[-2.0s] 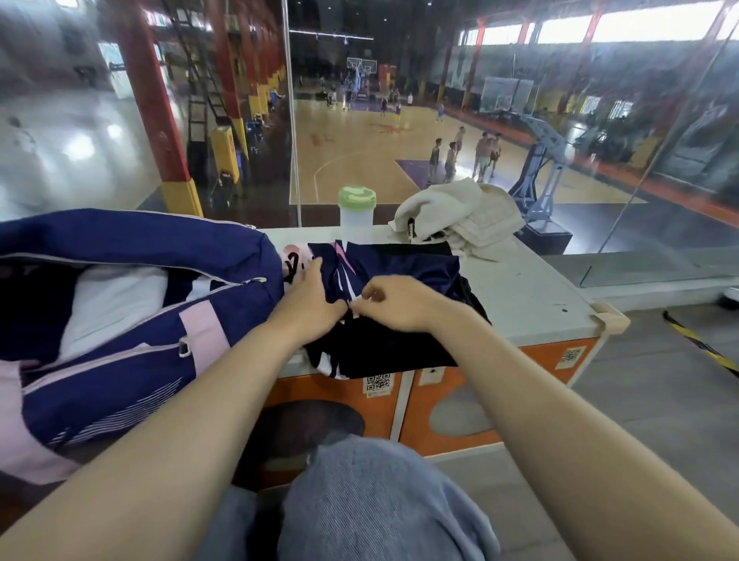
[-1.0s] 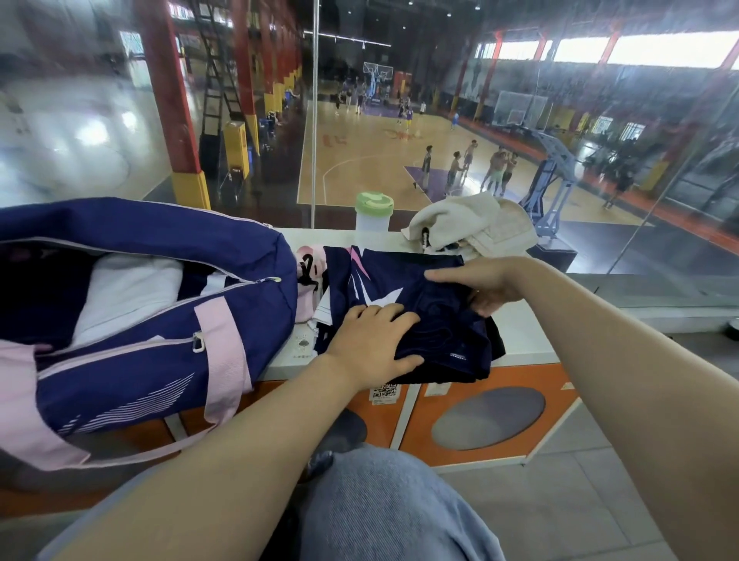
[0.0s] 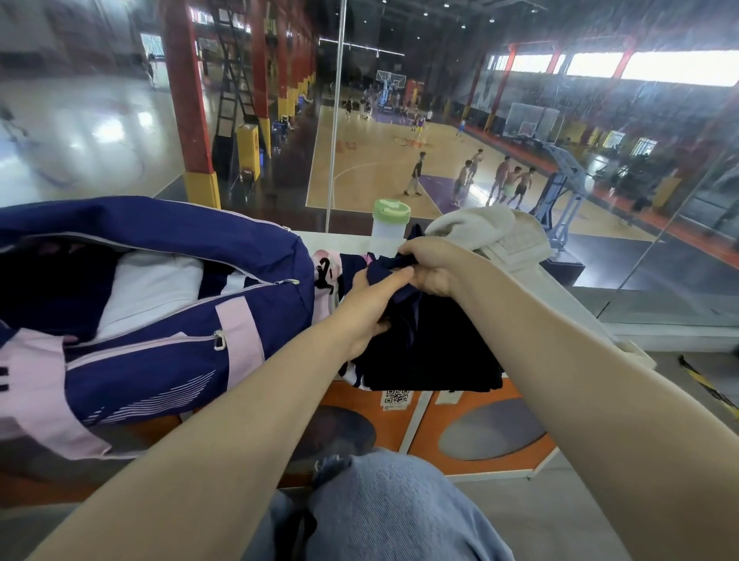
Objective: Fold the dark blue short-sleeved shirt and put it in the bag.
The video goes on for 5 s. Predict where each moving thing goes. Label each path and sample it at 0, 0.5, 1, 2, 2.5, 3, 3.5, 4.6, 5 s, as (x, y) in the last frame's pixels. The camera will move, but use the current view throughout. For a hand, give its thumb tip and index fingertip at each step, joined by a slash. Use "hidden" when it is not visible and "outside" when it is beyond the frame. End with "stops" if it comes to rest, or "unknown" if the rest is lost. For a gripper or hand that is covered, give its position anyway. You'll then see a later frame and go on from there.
dark blue short-sleeved shirt: (393, 283) (381, 303) (389, 297) (378, 275) (343, 247) (203, 260) (76, 314) (39, 281) (61, 300)
blue duffel bag with pink straps: (152, 310) (152, 310) (152, 310) (152, 310) (152, 310) (152, 310) (152, 310) (128, 305) (127, 309)
left hand: (412, 267)/(392, 270) (365, 326)/(356, 304) (368, 310)/(381, 296) (378, 307)/(346, 270) (316, 232)/(335, 244) (185, 247)/(157, 210) (10, 305)/(10, 271) outside outside
right hand: (399, 258)/(389, 254) (377, 262)/(370, 264) (415, 277)/(414, 266) (393, 271)/(394, 249) (351, 238)/(354, 214) (199, 245)/(205, 227) (82, 292)/(72, 279) (38, 247)/(51, 239) outside/(51, 260)

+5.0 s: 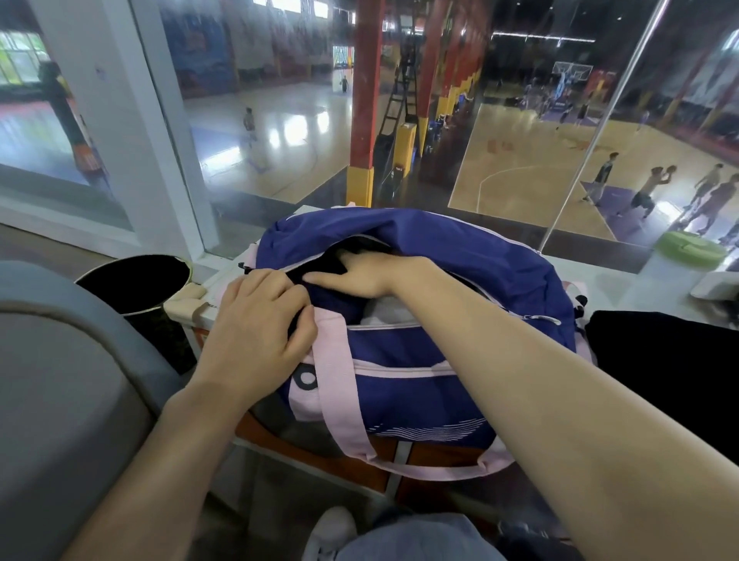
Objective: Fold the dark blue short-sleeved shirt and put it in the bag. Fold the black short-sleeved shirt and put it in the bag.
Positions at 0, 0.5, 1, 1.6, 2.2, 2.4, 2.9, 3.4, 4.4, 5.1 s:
dark blue short-sleeved shirt: (333, 295) (333, 280) (340, 281) stops
black short-sleeved shirt: (670, 376) (670, 376) (670, 376) (631, 382) (638, 397) (647, 404) (652, 401) (678, 412) (637, 324) (622, 371)
blue duffel bag with pink straps: (413, 327) (409, 323) (375, 308) (354, 307) stops
left hand: (304, 304)/(299, 315) (320, 314)/(316, 299) (501, 354)/(495, 306) (729, 447)/(689, 390) (715, 452)/(686, 402) (723, 446)/(686, 402) (712, 437)/(683, 392) outside (699, 243)/(706, 233) (648, 433)/(663, 411)
right hand: (306, 275)/(327, 256) (333, 282)/(343, 251) (514, 335)/(511, 300) outside outside (735, 363)/outside outside outside outside outside

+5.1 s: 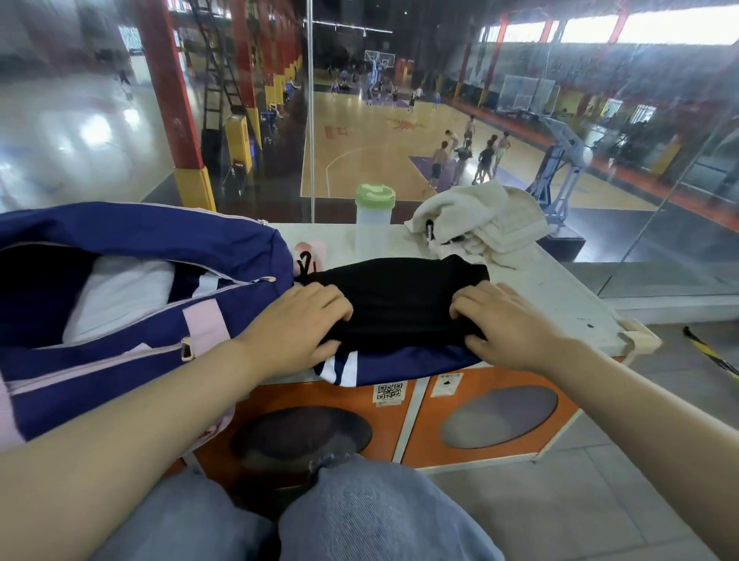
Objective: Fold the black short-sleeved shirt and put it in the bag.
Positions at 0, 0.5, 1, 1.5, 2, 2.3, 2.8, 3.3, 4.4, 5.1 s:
black short-sleeved shirt: (398, 303) (398, 310) (397, 318) (410, 318) (458, 265) (449, 258) (341, 242) (111, 306) (143, 344) (158, 308)
dark blue short-sleeved shirt: (398, 363) (398, 363) (398, 363) (398, 363) (419, 347) (415, 327) (405, 307) stops
blue duffel bag with pink straps: (133, 315) (133, 315) (133, 315) (133, 315) (133, 315) (133, 315) (133, 315) (133, 315) outside (3, 297)
left hand: (339, 344)/(344, 323) (368, 332)/(368, 293) (362, 339)/(361, 291) (353, 330)/(340, 273) (408, 392)/(428, 342) (425, 348)/(423, 310) (223, 213)/(290, 245) (87, 255)/(104, 252) (116, 269)/(117, 283) (177, 231)/(176, 245)
right hand: (469, 340)/(463, 325) (393, 287)/(398, 252) (394, 327)/(402, 313) (409, 310)/(401, 308) (454, 243)/(439, 257) (446, 231)/(429, 243) (346, 210)/(327, 217) (125, 292)/(122, 293) (149, 184)/(160, 193) (146, 177)/(140, 183)

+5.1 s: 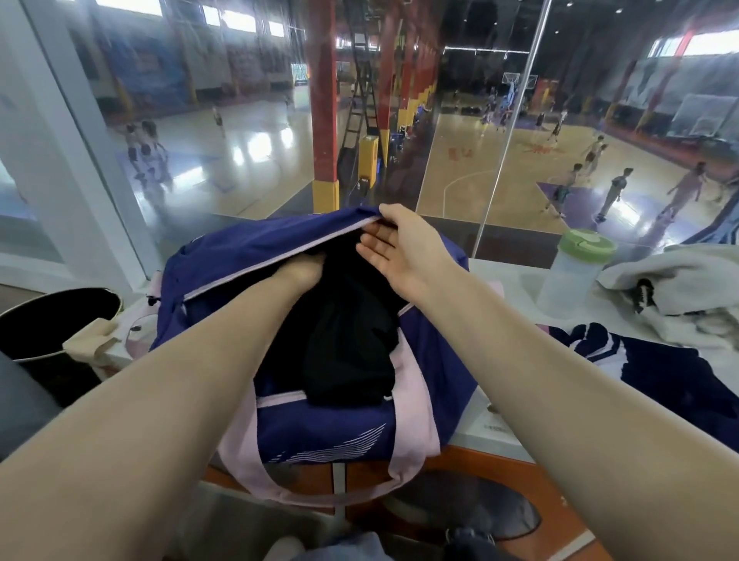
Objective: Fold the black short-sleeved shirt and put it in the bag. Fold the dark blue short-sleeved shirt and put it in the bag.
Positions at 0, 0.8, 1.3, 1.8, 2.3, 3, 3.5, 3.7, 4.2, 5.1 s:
black short-sleeved shirt: (344, 330) (353, 338) (345, 307) (320, 288) (330, 316) (325, 302) (320, 311) (333, 334) stops
dark blue short-sleeved shirt: (652, 376) (652, 376) (652, 376) (652, 376) (652, 376) (652, 376) (652, 376) (652, 376) (657, 420) (657, 408)
blue duffel bag with pink straps: (318, 341) (314, 346) (318, 351) (316, 346) (325, 357) (321, 348) (325, 356) (320, 356) (309, 360) (309, 360)
left hand: (373, 259)/(363, 269) (370, 321)/(369, 293) (375, 325)/(367, 290) (375, 327)/(363, 292) (310, 347)/(311, 294) (287, 360)/(290, 310) (293, 339)/(288, 307) (380, 335)/(381, 310) (605, 400)/(582, 357) (583, 484)/(595, 402)
right hand: (376, 211)/(369, 216) (397, 342)/(406, 342) (385, 401)/(401, 414) (339, 446)/(313, 451) (388, 398)/(355, 416) (285, 431)/(229, 438) (351, 379)/(318, 366) (441, 365)/(424, 327) (700, 430)/(703, 392) outside

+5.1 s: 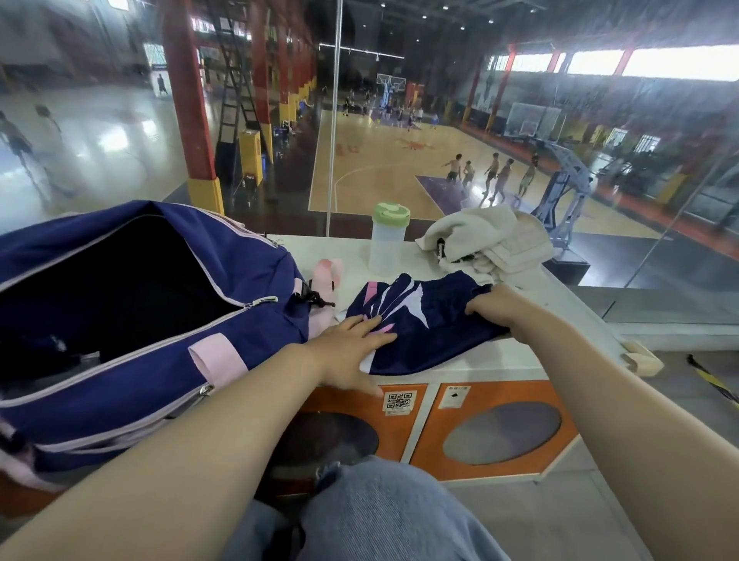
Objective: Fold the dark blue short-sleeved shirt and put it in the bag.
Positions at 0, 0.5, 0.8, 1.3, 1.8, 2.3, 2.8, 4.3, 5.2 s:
dark blue short-sleeved shirt: (425, 322) (389, 307) (379, 311) (388, 322) (393, 321) (397, 329) (393, 337) (139, 341) (164, 346)
blue duffel bag with pink straps: (139, 335) (139, 335) (139, 335) (139, 335) (139, 335) (139, 335) (139, 335) (122, 332) (121, 325)
left hand: (385, 389)/(396, 329) (355, 316)/(363, 299) (364, 308)/(360, 305) (376, 321)/(355, 297) (372, 334)/(358, 308) (370, 337)/(362, 307) (385, 311)/(371, 298) (144, 288)/(148, 276) (187, 278)/(189, 270)
right hand: (474, 313)/(475, 309) (382, 321)/(374, 293) (343, 347)/(348, 328) (406, 303)/(394, 279) (405, 243)/(404, 260) (383, 271)/(385, 270) (375, 279)/(387, 290) (221, 316)/(241, 284) (241, 236)/(238, 241)

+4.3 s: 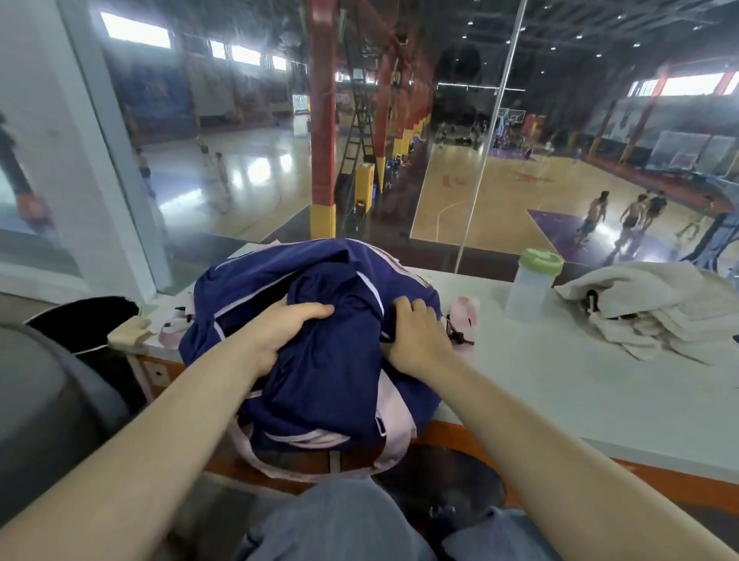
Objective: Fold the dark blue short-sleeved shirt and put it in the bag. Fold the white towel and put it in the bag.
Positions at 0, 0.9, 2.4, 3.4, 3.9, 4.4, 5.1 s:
dark blue short-sleeved shirt: (329, 353) (345, 360) (395, 318) (381, 318) (381, 318) hidden hidden
blue duffel bag with pink straps: (309, 341) (317, 337) (326, 323) (328, 331) (336, 329) (370, 312) (394, 318)
left hand: (335, 309)/(333, 298) (364, 305)/(362, 297) (406, 314)/(415, 305) (377, 368)/(378, 341) (383, 376)/(387, 324) (399, 329)/(409, 300) (546, 338)/(558, 329)
right hand: (380, 340)/(397, 313) (410, 273)/(405, 277) (420, 251)/(422, 252) (421, 283)/(415, 269) (467, 285)/(446, 277) (494, 275)/(480, 275) (631, 336)/(632, 304)

